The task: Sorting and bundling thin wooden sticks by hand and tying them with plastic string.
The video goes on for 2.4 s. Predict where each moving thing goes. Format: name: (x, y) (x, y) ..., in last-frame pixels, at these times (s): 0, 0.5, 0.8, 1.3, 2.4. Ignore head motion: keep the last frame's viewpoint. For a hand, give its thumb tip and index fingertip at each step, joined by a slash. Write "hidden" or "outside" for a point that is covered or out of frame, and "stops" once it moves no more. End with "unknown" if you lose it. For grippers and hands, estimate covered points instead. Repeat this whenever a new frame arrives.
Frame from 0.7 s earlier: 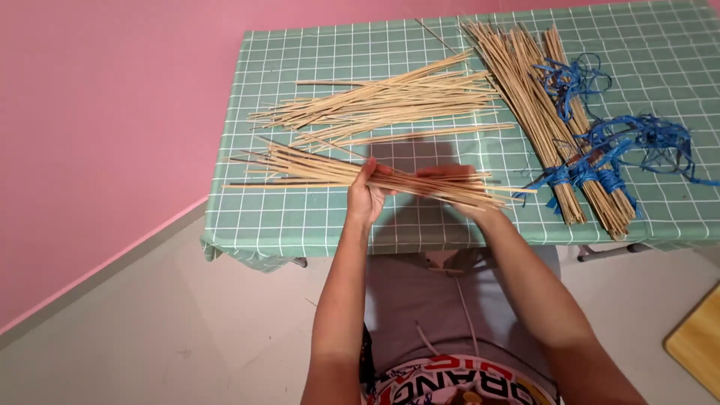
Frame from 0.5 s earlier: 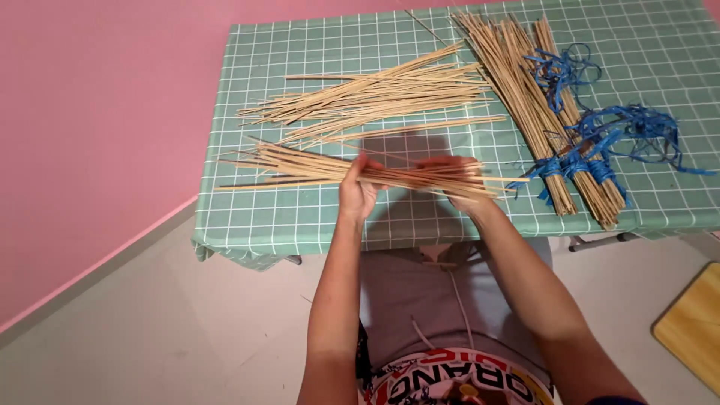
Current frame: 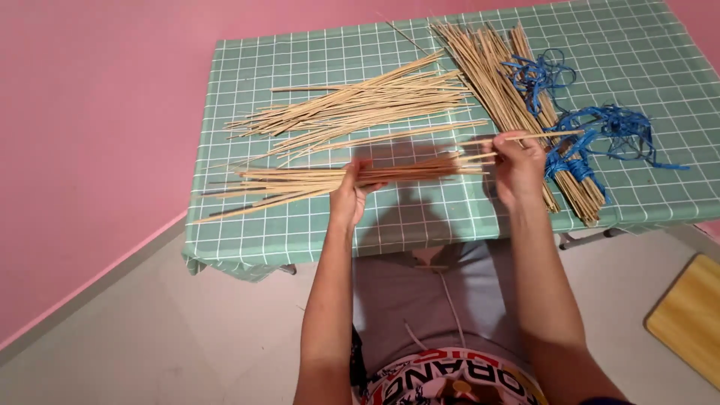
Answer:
right hand: (498, 141)/(504, 140) (488, 152)/(489, 149) (477, 155)/(481, 151) (496, 152)/(548, 147) (449, 133)/(447, 127)

